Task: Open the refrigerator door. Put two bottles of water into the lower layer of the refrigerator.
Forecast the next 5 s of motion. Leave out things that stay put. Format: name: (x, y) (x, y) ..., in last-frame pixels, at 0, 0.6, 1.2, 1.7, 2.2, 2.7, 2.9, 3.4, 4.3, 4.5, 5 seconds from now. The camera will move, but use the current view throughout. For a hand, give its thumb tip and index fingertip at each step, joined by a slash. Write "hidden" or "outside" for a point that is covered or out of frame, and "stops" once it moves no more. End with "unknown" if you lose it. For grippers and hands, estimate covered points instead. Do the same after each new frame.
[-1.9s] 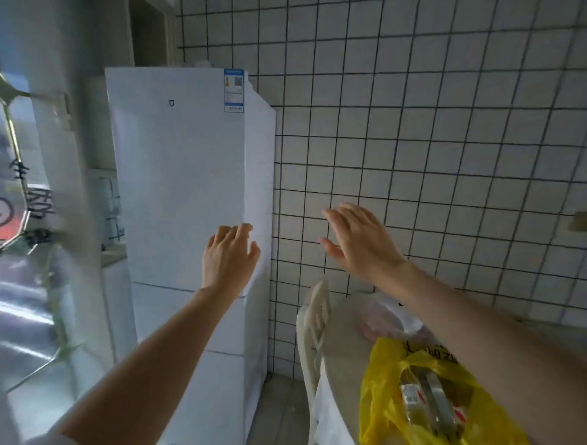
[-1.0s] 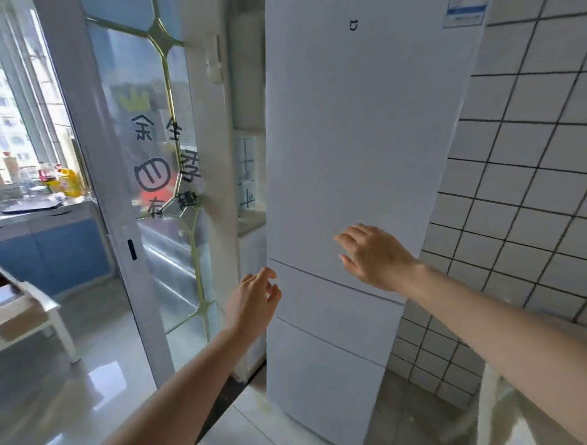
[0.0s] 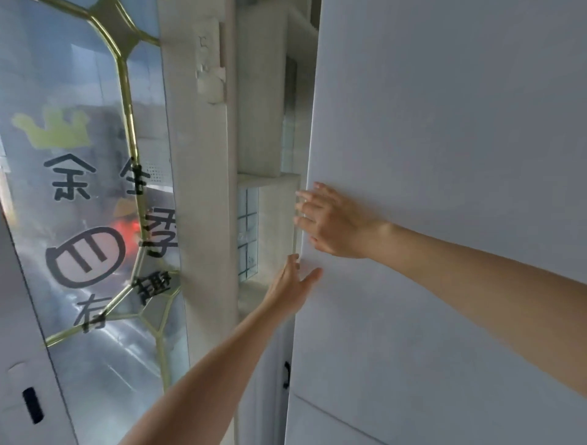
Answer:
white upper refrigerator door: (440, 202) (437, 220) (468, 279) (584, 367) hidden hidden hidden hidden hidden hidden hidden
left hand: (321, 268)/(303, 261) (319, 286)/(305, 277) (297, 385)/(276, 355) outside unknown
right hand: (318, 239)/(308, 218) (293, 249)/(301, 228) (278, 311)/(276, 273) unknown

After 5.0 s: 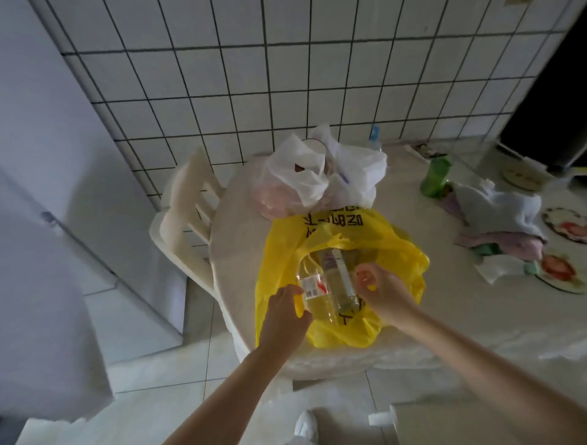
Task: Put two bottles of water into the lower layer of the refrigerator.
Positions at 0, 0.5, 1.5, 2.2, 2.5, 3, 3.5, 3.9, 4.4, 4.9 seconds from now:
yellow plastic bag: (339, 275) (340, 279) (341, 284) (342, 274) (339, 267) (348, 270) (354, 265) stops
white-capped water bottle with red label: (314, 287) (314, 287) (314, 287) (314, 287) (314, 287) (314, 287) (311, 279) (312, 285) (292, 289) outside
tall blue-capped water bottle with white label: (340, 280) (340, 280) (340, 280) (340, 280) (340, 280) (340, 280) (334, 271) (334, 273) (336, 279) (299, 384)
left hand: (307, 309)/(304, 287) (314, 274)/(296, 260) (273, 225)/(294, 206) (322, 253)/(314, 236) (382, 322)/(371, 295) (387, 313)/(386, 297) (330, 283)/(300, 271) (329, 287)/(298, 283) (315, 293)/(282, 289) outside
right hand: (356, 280)/(354, 270) (343, 261)/(343, 247) (374, 206)/(362, 199) (373, 268)/(357, 248) (387, 257)/(389, 259) (416, 261)/(416, 273) (332, 269)/(345, 266) (321, 271)/(339, 272) (327, 290)/(336, 274) (312, 442)/(302, 376)

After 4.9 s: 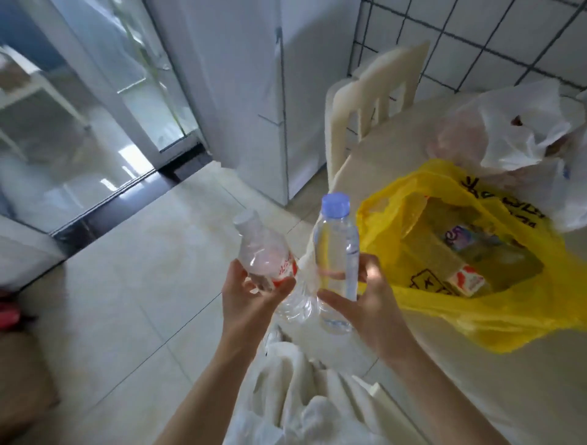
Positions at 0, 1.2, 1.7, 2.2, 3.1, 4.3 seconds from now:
white-capped water bottle with red label: (272, 268) outside (13, 108) (66, 24) outside outside
tall blue-capped water bottle with white label: (337, 264) (34, 210) (51, 94) (98, 21) outside outside
left hand: (294, 284)/(268, 259) outside (29, 116)/(12, 102) (78, 39)/(66, 20) outside outside
right hand: (313, 291)/(343, 260) (25, 240)/(60, 209) (44, 117)/(69, 96) (89, 38)/(117, 29) outside outside

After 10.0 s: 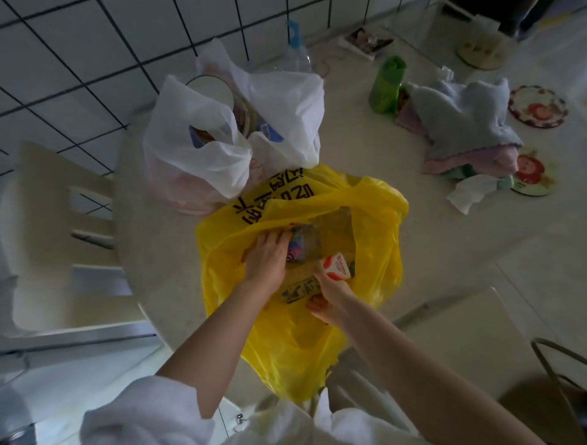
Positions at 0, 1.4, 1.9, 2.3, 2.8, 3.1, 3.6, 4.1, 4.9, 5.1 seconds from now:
short bluish water bottle with colorful blue label: (292, 246) (285, 283) (282, 280) (278, 281) (287, 283) (293, 336) outside outside outside outside
white-capped water bottle with red label: (319, 276) (333, 272) (312, 282) (314, 283) (327, 281) (345, 312) outside outside outside outside
left hand: (282, 260)/(287, 230) (268, 291)/(287, 265) (295, 286)/(259, 267) (280, 281)/(262, 257) (302, 282)/(272, 270) (317, 337)/(279, 304) outside outside outside outside
right hand: (309, 267)/(316, 282) (310, 272)/(335, 275) (290, 295)/(316, 281) (301, 297)/(324, 276) (317, 299)/(331, 272) (343, 339)/(344, 301) outside outside outside outside

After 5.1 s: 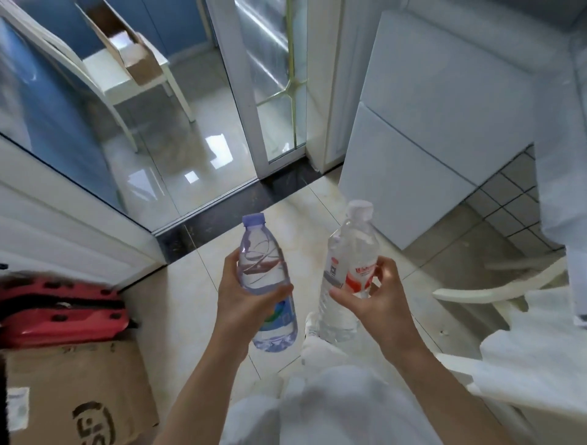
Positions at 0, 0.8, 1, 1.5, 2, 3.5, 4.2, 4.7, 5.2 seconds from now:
short bluish water bottle with colorful blue label: (265, 284) (315, 57) (343, 23) outside outside outside outside outside outside
white-capped water bottle with red label: (348, 273) (378, 58) (396, 15) outside outside outside outside stops
left hand: (295, 283)/(255, 250) (330, 87)/(318, 47) (354, 51)/(351, 12) outside outside outside outside outside outside
right hand: (328, 291)/(359, 257) (358, 84)/(393, 80) (375, 41)/(414, 47) outside outside outside outside outside outside

